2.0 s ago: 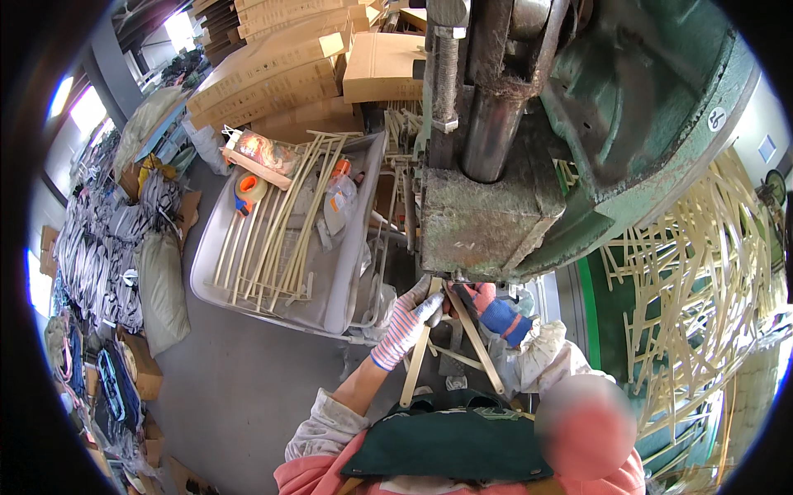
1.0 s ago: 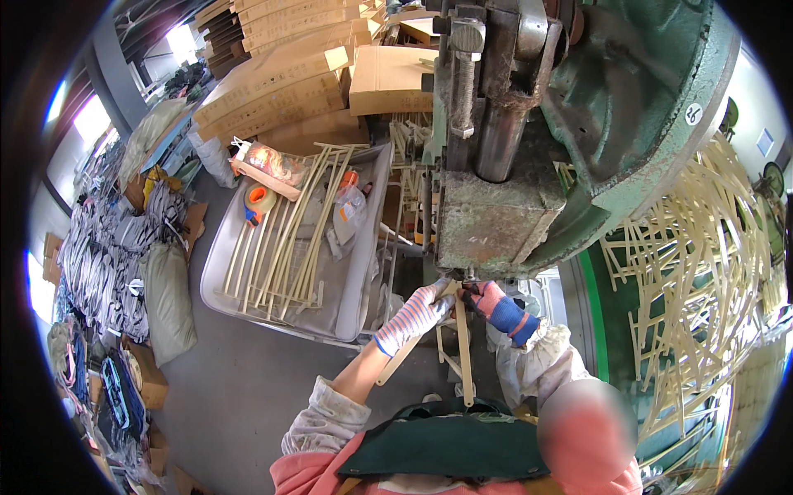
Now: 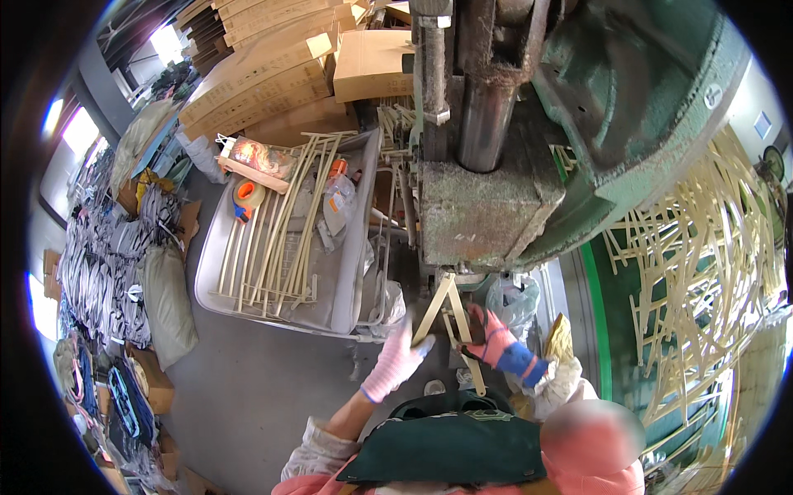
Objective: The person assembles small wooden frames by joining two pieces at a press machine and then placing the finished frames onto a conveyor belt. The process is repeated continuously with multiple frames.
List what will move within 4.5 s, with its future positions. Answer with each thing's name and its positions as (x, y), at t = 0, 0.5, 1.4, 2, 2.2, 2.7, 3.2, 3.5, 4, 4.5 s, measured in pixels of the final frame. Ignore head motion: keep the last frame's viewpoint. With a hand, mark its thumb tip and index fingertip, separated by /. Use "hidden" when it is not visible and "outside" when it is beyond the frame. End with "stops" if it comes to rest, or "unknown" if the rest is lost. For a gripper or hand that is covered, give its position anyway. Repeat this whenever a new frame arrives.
hinged cream slatted frame: (449, 324) (451, 327) (428, 378) (586, 454) (605, 488) (639, 476) (729, 392) (729, 375) (721, 373) (729, 383)
left hand: (433, 334)/(422, 309) (395, 329)/(401, 332) (364, 368)/(354, 356) (555, 463)/(558, 437) (587, 455)/(605, 439) (645, 494)/(646, 491) outside/(666, 494) (682, 425)/(700, 413) (680, 401)/(684, 391) (596, 461)/(609, 458)
right hand: (463, 336)/(468, 304) (507, 314)/(499, 306) (512, 356)/(519, 344) (658, 406)/(648, 403) (694, 463)/(687, 456) outside (685, 444)/(697, 441) (705, 389)/(710, 384) (621, 466)/(630, 462) (628, 465)/(628, 465)

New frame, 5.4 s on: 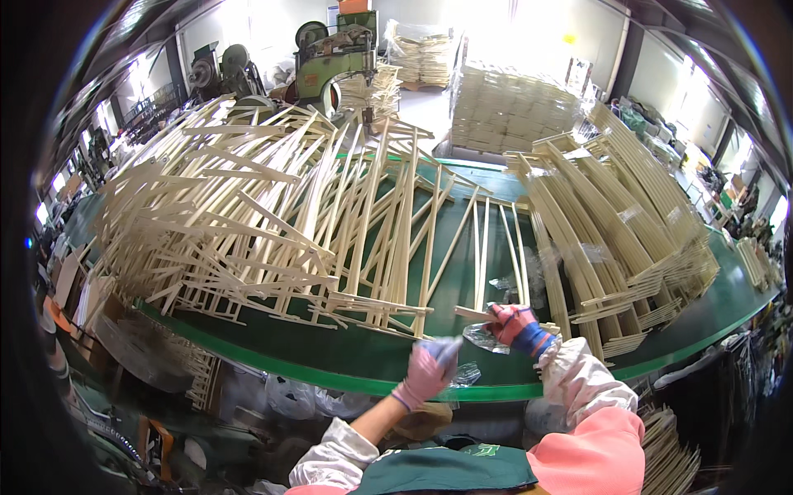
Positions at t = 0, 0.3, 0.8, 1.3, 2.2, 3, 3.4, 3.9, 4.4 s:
hinged cream slatted frame: (382, 223) (436, 243) (454, 236) (415, 206) (421, 199) (423, 202) (424, 193) (365, 186) (363, 185)
pair of cream two-rail frame pieces: (499, 257) (507, 248) (508, 226) (503, 218) (516, 192) (525, 235) (508, 221) (524, 224) (529, 230)
left hand: (450, 359)/(459, 343) (454, 295)/(455, 288) (490, 308)/(493, 298) (437, 259)/(433, 246) (436, 248)/(428, 247) (450, 241)/(446, 238) (398, 190)/(395, 190) (367, 186)/(357, 187) (359, 229)/(354, 215)
right hand: (486, 326)/(494, 318) (495, 300)/(508, 294) (501, 292)/(515, 282) (501, 291)/(514, 283) (538, 254)/(548, 242) (578, 344)/(591, 336) (546, 334)/(551, 322) (537, 320)/(544, 314) (543, 316)/(548, 311)

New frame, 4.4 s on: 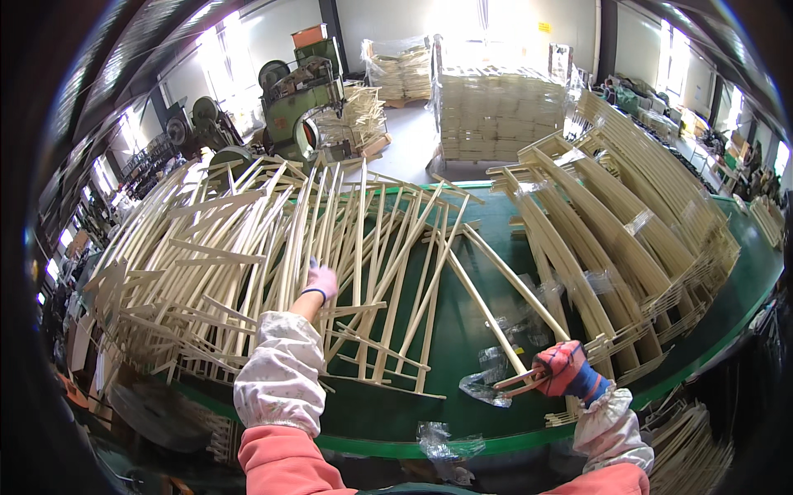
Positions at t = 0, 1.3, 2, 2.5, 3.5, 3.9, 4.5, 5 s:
hinged cream slatted frame: (325, 247) (311, 276) (311, 276) (311, 276) (311, 276) (311, 276) (311, 276) hidden
pair of cream two-rail frame pieces: (501, 299) (547, 345) (532, 354) (515, 347) (529, 328) (579, 297) (584, 205) (498, 382)
left hand: (336, 288)/(331, 271) (414, 325)/(421, 317) (347, 364)/(333, 356) (425, 288)/(432, 283) (430, 326)/(426, 324) (427, 351)/(422, 348) (482, 383)/(446, 329) (363, 490)/(347, 482)
right hand: (538, 375)/(543, 371) (623, 398)/(630, 390) (601, 394)/(607, 385) (568, 412)/(573, 399) (598, 367)/(604, 348) (692, 223)/(683, 192) (656, 138)/(651, 106) (606, 155)/(600, 117)

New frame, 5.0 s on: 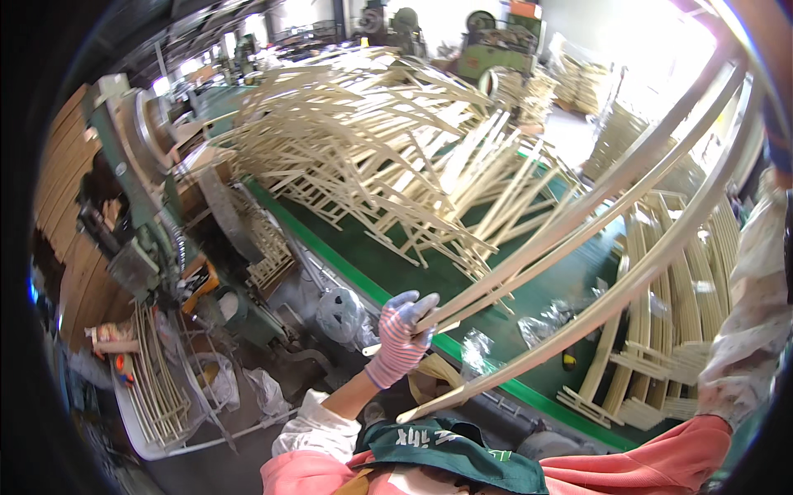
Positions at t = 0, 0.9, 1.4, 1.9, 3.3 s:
pair of cream two-rail frame pieces: (607, 241) (293, 325) (248, 344) (246, 441) (212, 337)
left hand: (432, 320)/(434, 300) (243, 335)/(247, 324) (234, 334)/(252, 340) (139, 397)/(153, 406) (200, 324)/(199, 324)
right hand: (693, 169)/(697, 153) (288, 326)/(285, 309) (272, 380)/(260, 379) (332, 390)/(334, 391) (222, 324)/(224, 327)

